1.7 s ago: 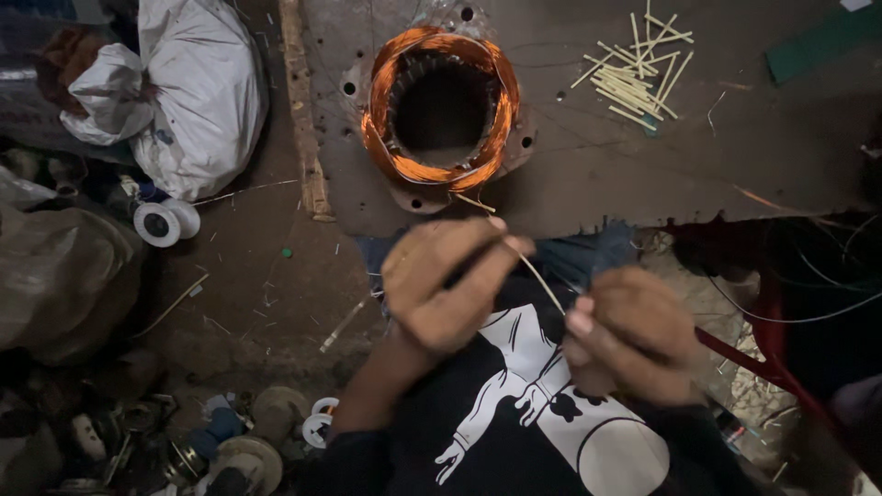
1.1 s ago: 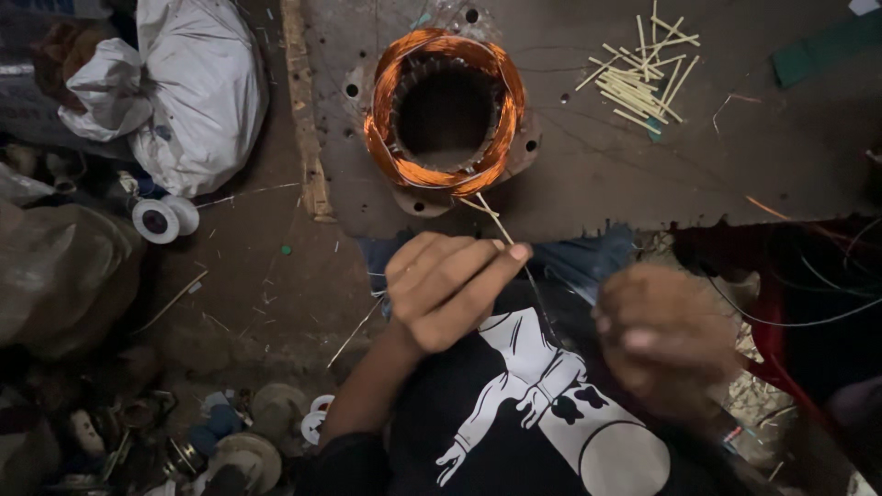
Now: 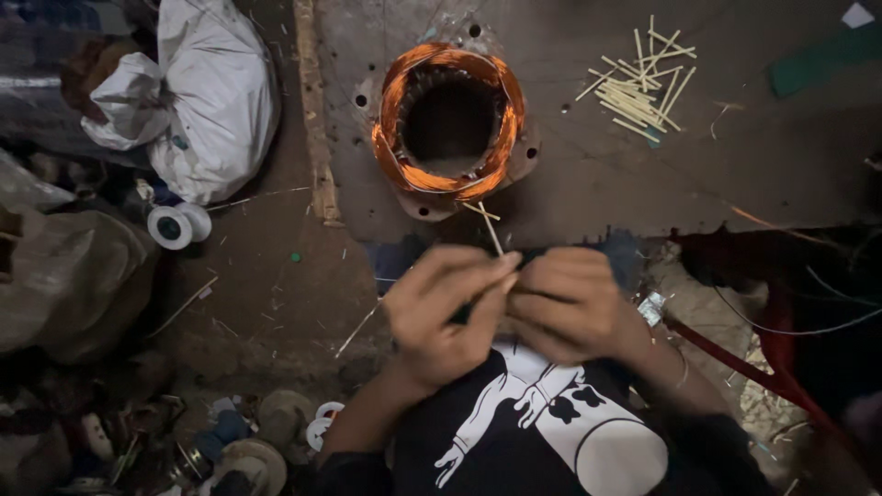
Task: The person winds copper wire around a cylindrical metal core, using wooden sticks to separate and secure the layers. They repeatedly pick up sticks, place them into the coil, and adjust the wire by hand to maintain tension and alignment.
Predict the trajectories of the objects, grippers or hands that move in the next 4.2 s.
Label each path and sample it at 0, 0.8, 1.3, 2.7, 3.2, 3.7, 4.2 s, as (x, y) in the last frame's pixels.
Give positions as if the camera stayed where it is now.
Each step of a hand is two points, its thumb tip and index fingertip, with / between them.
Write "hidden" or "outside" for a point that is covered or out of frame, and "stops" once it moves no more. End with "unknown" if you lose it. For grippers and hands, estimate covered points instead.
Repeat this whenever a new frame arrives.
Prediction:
metal stator core with copper windings: (448, 121) (464, 135) (464, 102) stops
thin cream stick-like sleeve: (492, 231) (358, 157) stops
thin cream stick-like sleeve: hidden hidden hidden (618, 139) (652, 243) (662, 259) (645, 257)
thin copper lead wire: hidden hidden hidden (487, 292) (481, 298) (473, 305) (483, 298)
left hand: (505, 274)/(506, 257) (408, 252)/(390, 200) (313, 223)/(298, 197) (612, 293)/(623, 282) (607, 270)/(610, 253) (599, 270)/(595, 256) (599, 274)/(596, 255)
right hand: (517, 310)/(515, 289) (565, 147)/(573, 79) (681, 154)/(691, 140) (634, 161)/(653, 152) (646, 256)/(661, 232) (661, 259)/(658, 260) (642, 259)/(641, 259)

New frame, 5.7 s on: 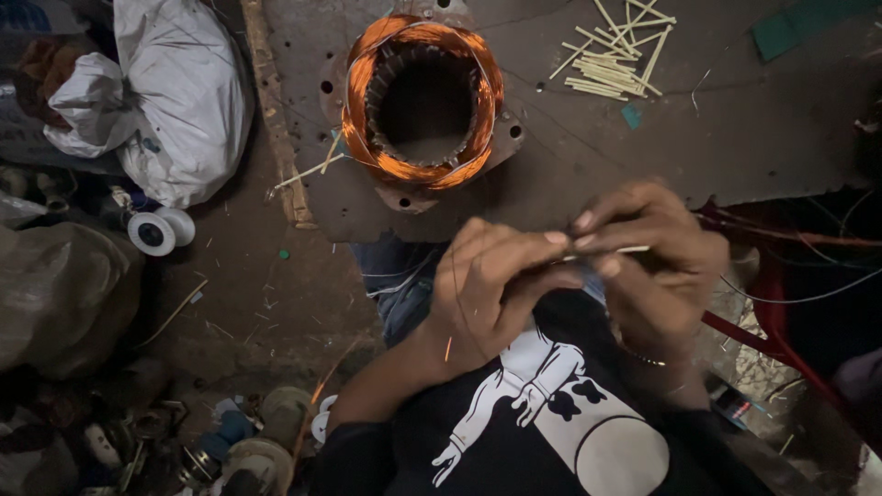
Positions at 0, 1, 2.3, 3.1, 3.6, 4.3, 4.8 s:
thin cream stick-like sleeve: (611, 251) (547, 288) (414, 189) hidden hidden hidden hidden
thin copper lead wire: (458, 296) (459, 286) (466, 273) (540, 213) hidden hidden hidden
left hand: (581, 281)/(551, 241) (503, 277)/(512, 262) (427, 217)/(413, 217) (444, 204)/(431, 196) (483, 213)/(474, 196) (482, 204)/(484, 185) (473, 232)/(501, 203)
right hand: (604, 256)/(592, 249) (569, 305)/(565, 289) (510, 139)/(571, 85) (473, 246)/(461, 224) (520, 162)/(544, 131) (533, 222)/(539, 212) (577, 270)/(575, 271)

